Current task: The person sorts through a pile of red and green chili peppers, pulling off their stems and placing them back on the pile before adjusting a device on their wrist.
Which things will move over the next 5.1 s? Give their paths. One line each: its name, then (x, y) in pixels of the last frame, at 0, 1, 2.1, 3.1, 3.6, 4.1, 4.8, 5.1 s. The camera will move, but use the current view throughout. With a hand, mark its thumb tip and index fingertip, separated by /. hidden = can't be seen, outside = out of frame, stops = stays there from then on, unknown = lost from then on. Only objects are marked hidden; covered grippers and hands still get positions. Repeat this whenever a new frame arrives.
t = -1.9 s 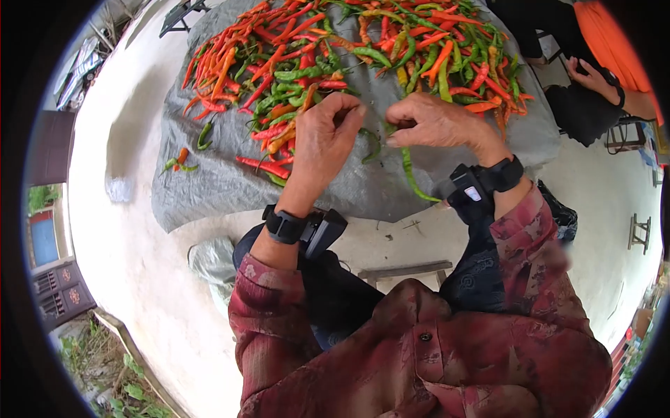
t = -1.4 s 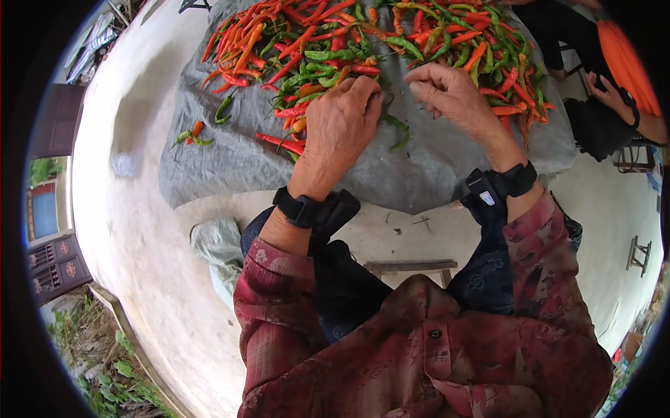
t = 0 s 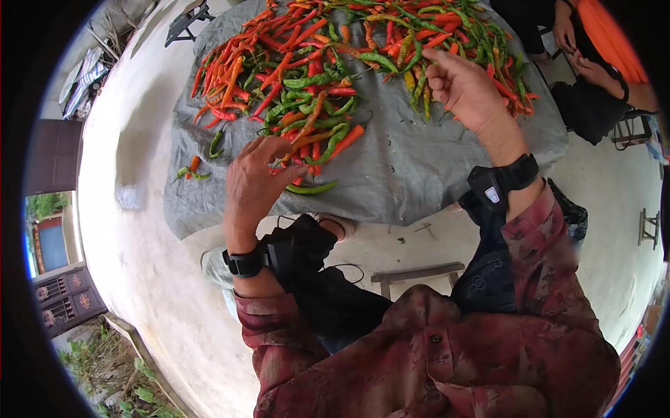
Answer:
yellow-orange chili: hidden hidden (424, 75) (447, 28) stops
straight green chili: (312, 188) (369, 141) (374, 149) stops
left hand: (298, 167)/(285, 149) (365, 156)/(360, 134) (352, 111)/(357, 103) (152, 403)/(126, 379) (165, 380)/(141, 355) (175, 370)/(162, 360) (236, 128)/(205, 109) (370, 125)/(360, 113)
right hand: (441, 52)/(426, 58) (380, 126)/(371, 114) (427, 72)/(422, 85) (640, 208)/(636, 181) (610, 173)/(609, 153) (599, 152)/(599, 134) (499, 61)/(499, 36) (416, 93)/(411, 92)

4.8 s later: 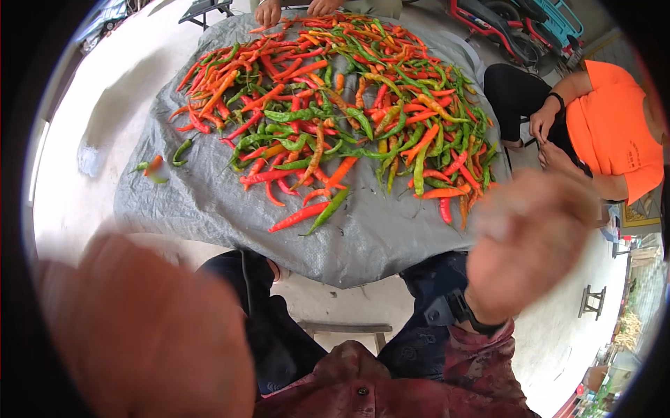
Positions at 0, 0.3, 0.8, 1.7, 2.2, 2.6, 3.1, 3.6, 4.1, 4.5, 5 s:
thick orange chili: (340, 172) (340, 172) (357, 182) (368, 207) (454, 105) hidden hidden hidden hidden hidden hidden
wrinkled green chili: hidden hidden hidden hidden (330, 170) (354, 178) (441, 111) hidden hidden hidden hidden
straight green chili: (329, 210) (329, 210) (329, 210) (329, 210) (329, 210) (329, 210) (329, 210) (345, 170) (352, 175) hidden hidden
small curled red chili: hidden hidden hidden hidden hidden hidden hidden (371, 169) (371, 169) (371, 169) (458, 128)
left hand: (224, 196)/(198, 165) (335, 187)/(330, 173) (351, 204)/(351, 193) (334, 175)/(334, 169) (322, 194)/(314, 180) (347, 218)/(341, 198) (330, 201)/(321, 191) (346, 181)/(338, 181) (318, 158)/(321, 168) (333, 166)/(335, 172) (318, 180)/(324, 166)
right hand: (483, 180)/(492, 157) (389, 169)/(383, 166) (361, 180)/(363, 204) (375, 220)/(370, 204) (465, 124)/(446, 119) (363, 173)/(356, 187) (469, 119)/(449, 115) (346, 210)/(350, 205) (351, 205)/(352, 202) (379, 175)/(377, 160) (452, 126)/(433, 124)

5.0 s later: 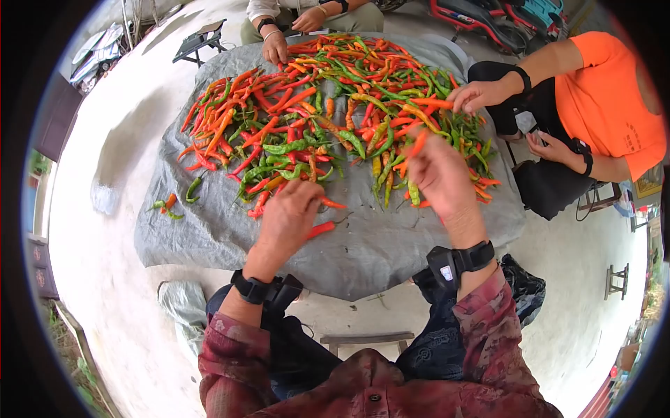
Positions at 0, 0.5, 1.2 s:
long orange-red chili: (329, 202) (344, 191) (372, 183)
left hand: (316, 204)/(319, 191) (345, 206)/(344, 192) (321, 192)/(320, 185)
right hand: (430, 136)/(413, 137) (354, 209)/(351, 193) (368, 186)/(361, 187)

